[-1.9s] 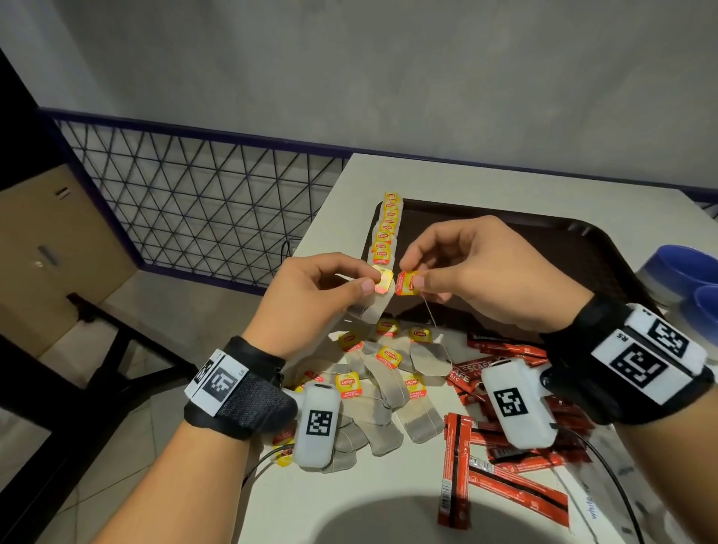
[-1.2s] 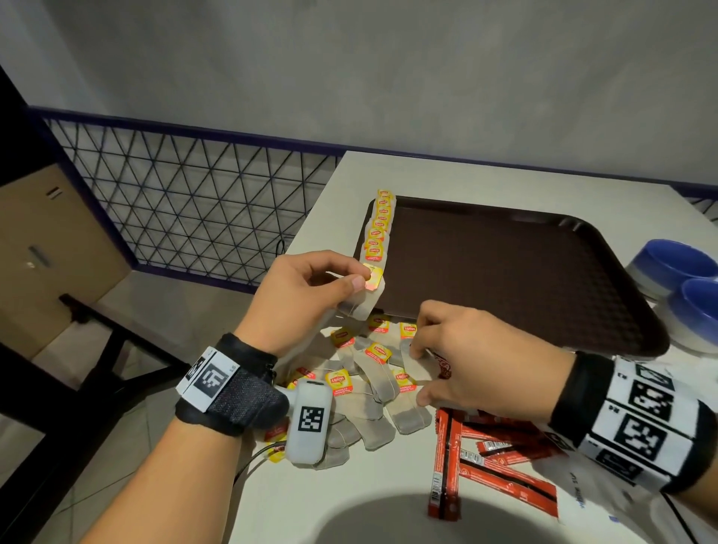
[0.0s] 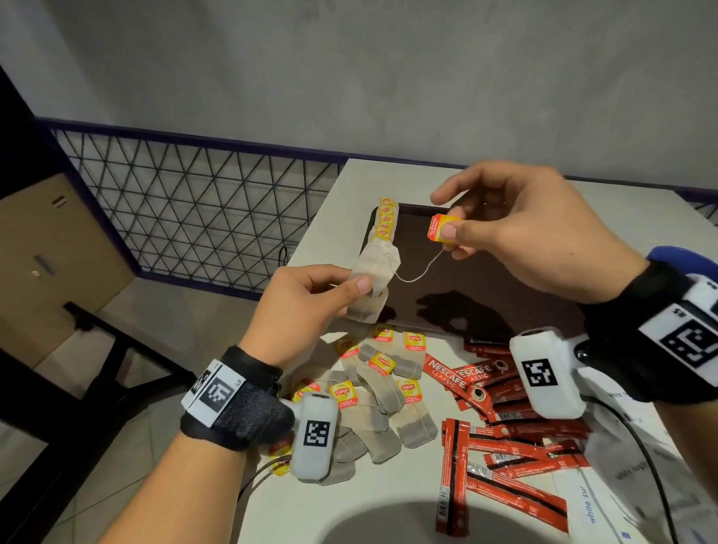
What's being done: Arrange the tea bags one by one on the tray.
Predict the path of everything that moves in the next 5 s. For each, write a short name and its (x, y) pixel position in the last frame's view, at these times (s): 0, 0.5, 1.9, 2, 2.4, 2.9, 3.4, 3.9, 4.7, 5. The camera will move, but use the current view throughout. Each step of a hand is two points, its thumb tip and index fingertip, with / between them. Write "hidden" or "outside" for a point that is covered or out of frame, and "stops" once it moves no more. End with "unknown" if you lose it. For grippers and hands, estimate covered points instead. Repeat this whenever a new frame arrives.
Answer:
tea bag with yellow tag: (369, 307) (366, 308) hidden hidden hidden (365, 293) (375, 299) (383, 281) (374, 288) (378, 288)
tea bag with yellow tag: (376, 267) (365, 282) (368, 292) (368, 286) (365, 272) (360, 281) (362, 291) (341, 278) (344, 281) (350, 284)
left hand: (362, 282)/(368, 282) (362, 285)/(366, 277) (352, 275)/(354, 270) (348, 270)/(348, 266) (343, 267)/(341, 260) (348, 274)/(350, 267) (355, 284)/(360, 275) (324, 265)/(325, 263) (328, 267)/(329, 271) (331, 270)/(332, 274)
right hand: (440, 229)/(437, 211) (387, 274)/(375, 257) (374, 290)/(381, 285) (373, 306)/(379, 290) (359, 294)/(361, 290) (398, 282)/(388, 286) (380, 262)/(382, 265) (387, 257)/(387, 260) (375, 270)/(384, 269) (378, 260)/(372, 257)

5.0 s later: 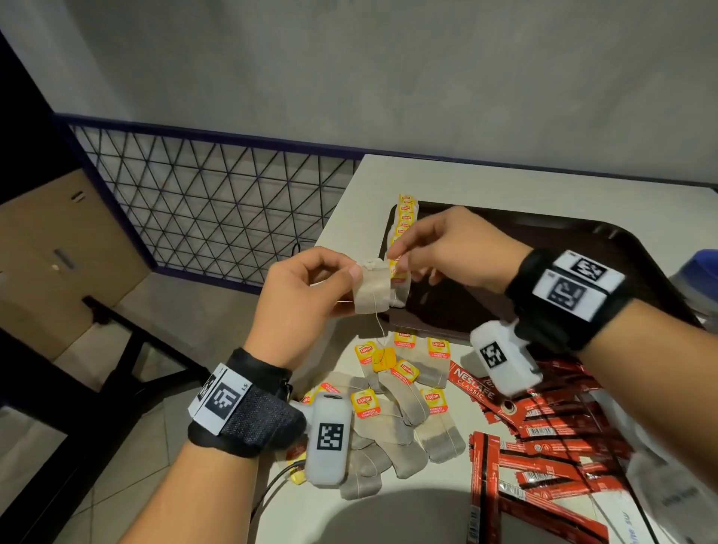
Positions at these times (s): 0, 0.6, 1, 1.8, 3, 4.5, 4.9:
tea bag with yellow tag: (372, 287) (377, 270) (386, 294) (383, 319) (382, 303) (374, 283) (376, 282)
left hand: (354, 273)/(355, 276) (350, 256)/(352, 259) (365, 275)/(367, 278) (373, 299)/(377, 304) (372, 285)/(370, 277) (371, 274)/(369, 256) (365, 271)/(364, 254)
right hand: (401, 262)/(395, 258) (375, 337)/(376, 339) (386, 304)/(384, 300) (394, 297)/(393, 299) (390, 280)/(388, 271) (370, 266)/(387, 263) (389, 257)/(387, 256)

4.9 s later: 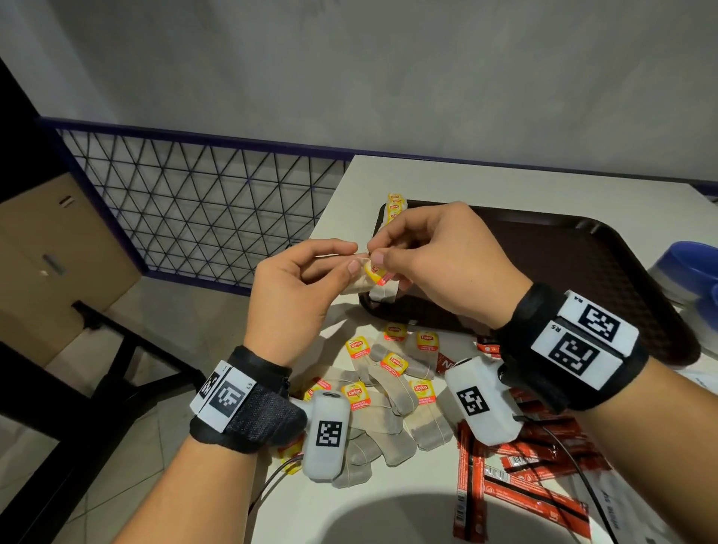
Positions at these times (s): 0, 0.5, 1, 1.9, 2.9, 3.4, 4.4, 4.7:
tea bag with yellow tag: (363, 277) (360, 282) (367, 280) (377, 278) (387, 273) (391, 294) stops
left hand: (353, 267)/(351, 251) (351, 265)/(349, 248) (354, 261)/(353, 241) (376, 289)/(375, 270) (344, 269)/(343, 253) (349, 257)/(372, 273) (358, 264)/(376, 275) (353, 263)/(373, 275)
right hand: (375, 253)/(373, 251) (375, 275)/(377, 260) (365, 271)/(381, 262) (378, 267)/(380, 253) (392, 254)/(396, 255) (388, 284)/(390, 276) (400, 278)/(399, 275) (401, 280)/(400, 277)

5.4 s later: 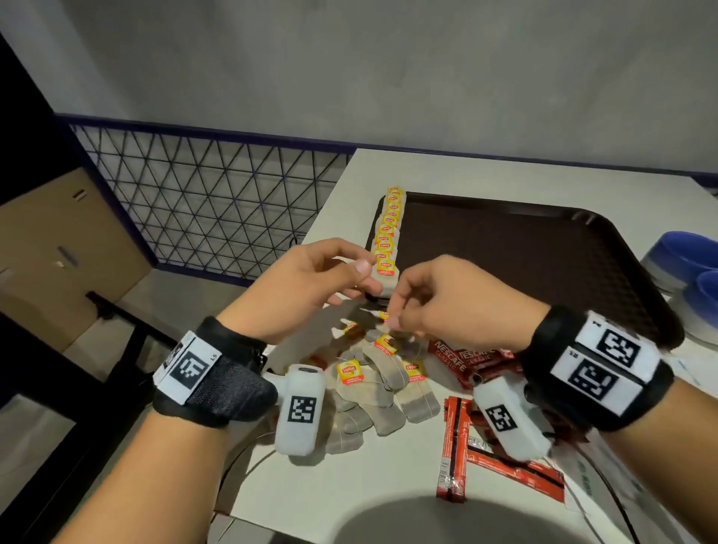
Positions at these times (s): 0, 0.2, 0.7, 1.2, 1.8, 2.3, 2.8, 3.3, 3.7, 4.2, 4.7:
tea bag with yellow tag: (363, 389) (363, 389) (363, 389) (371, 393) (345, 352) (374, 303) (457, 333) (469, 336) (504, 362) (525, 376) (535, 363)
tea bag with yellow tag: (386, 365) (386, 365) (386, 365) (386, 365) (385, 375) (410, 335) (486, 337) (492, 345) (527, 369) (549, 380) (557, 372)
left hand: (371, 264)/(373, 265) (364, 314)/(370, 318) (339, 390)/(343, 364) (357, 378)/(353, 361) (351, 345)/(357, 339) (380, 304)/(386, 279) (463, 324)/(450, 312) (456, 312)/(471, 306) (499, 337)/(505, 326) (539, 333)/(538, 334) (530, 337)/(533, 314)
right hand: (395, 317)/(394, 321) (389, 345)/(393, 346) (377, 357)/(350, 343) (402, 344)/(384, 326) (379, 357)/(370, 346) (417, 330)/(429, 328) (505, 318)/(496, 312) (505, 315)/(497, 316) (530, 346)/(534, 351) (551, 352)/(559, 360) (569, 328)/(553, 332)

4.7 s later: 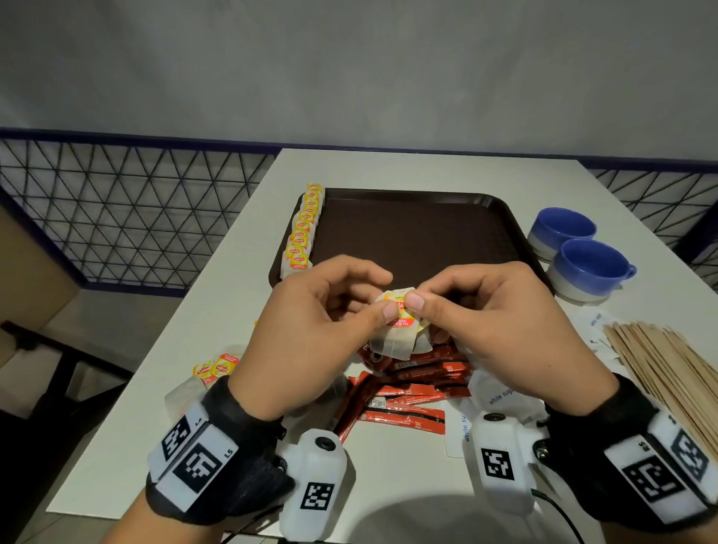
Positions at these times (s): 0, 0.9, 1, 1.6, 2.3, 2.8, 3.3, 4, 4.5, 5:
tea bag with yellow tag: (394, 331) (384, 335) (384, 333) (376, 331) (386, 336) (391, 335) (387, 328) (372, 340) (351, 357) (333, 366)
tea bag with yellow tag: (420, 337) (398, 306) (398, 302) (390, 298) (394, 307) (397, 304) hidden hidden hidden hidden
tea bag with yellow tag: (188, 393) (188, 393) (188, 393) (188, 393) (188, 393) (188, 393) (188, 393) (188, 393) (188, 393) (175, 421)
left hand: (390, 308)/(391, 288) (375, 317)/(381, 313) (373, 314)/(378, 310) (367, 311)/(371, 305) (378, 321)/(385, 313) (382, 319)/(389, 311) (378, 307)/(387, 297) (346, 334)/(350, 289) (201, 401)/(215, 379) (203, 430)/(211, 410)
right hand: (412, 296)/(406, 301) (418, 318)/(419, 287) (420, 313)/(422, 288) (422, 306)/(421, 278) (406, 294)/(389, 284) (406, 300)/(398, 283) (406, 302)/(398, 287) (386, 313)/(386, 301) (364, 329)/(363, 320) (347, 340)/(347, 332)

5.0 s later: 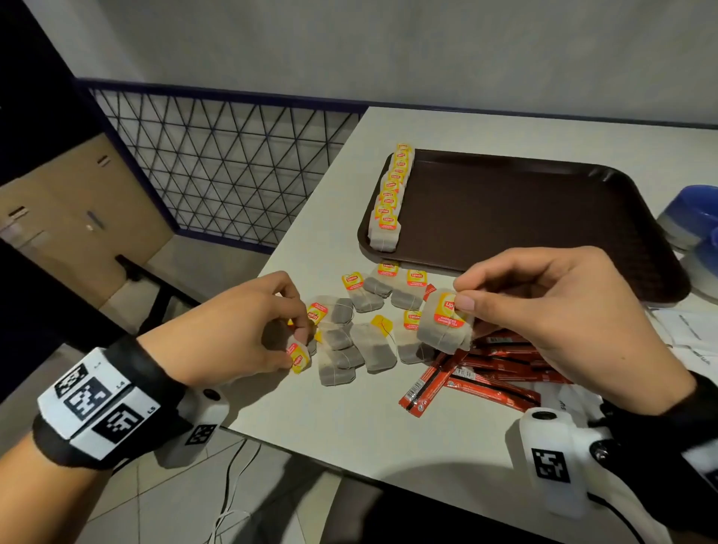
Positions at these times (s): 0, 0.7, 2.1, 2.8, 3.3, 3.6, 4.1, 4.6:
tea bag with yellow tag: (443, 324) (447, 308) hidden hidden hidden hidden hidden hidden
tea bag with yellow tag: (288, 351) (425, 321) (513, 299) (514, 303) (509, 306) (508, 308) (511, 317) (516, 320)
tea bag with yellow tag: (411, 341) (411, 341) (411, 341) (411, 341) (418, 350) (423, 313) (458, 315) (465, 306)
left hand: (298, 366)/(307, 350) (426, 332)/(410, 310) (417, 297)/(423, 295) (423, 342)/(421, 324) (423, 341)/(427, 326) (437, 307)/(441, 288) (471, 291)/(470, 277) (481, 290)/(462, 254)
right hand: (459, 300)/(461, 292) (471, 290)/(469, 277) (522, 268)/(515, 262) (524, 275)/(516, 267) (516, 277)/(510, 271) (517, 279)/(510, 273) (505, 280)/(496, 271) (505, 272)/(502, 274)

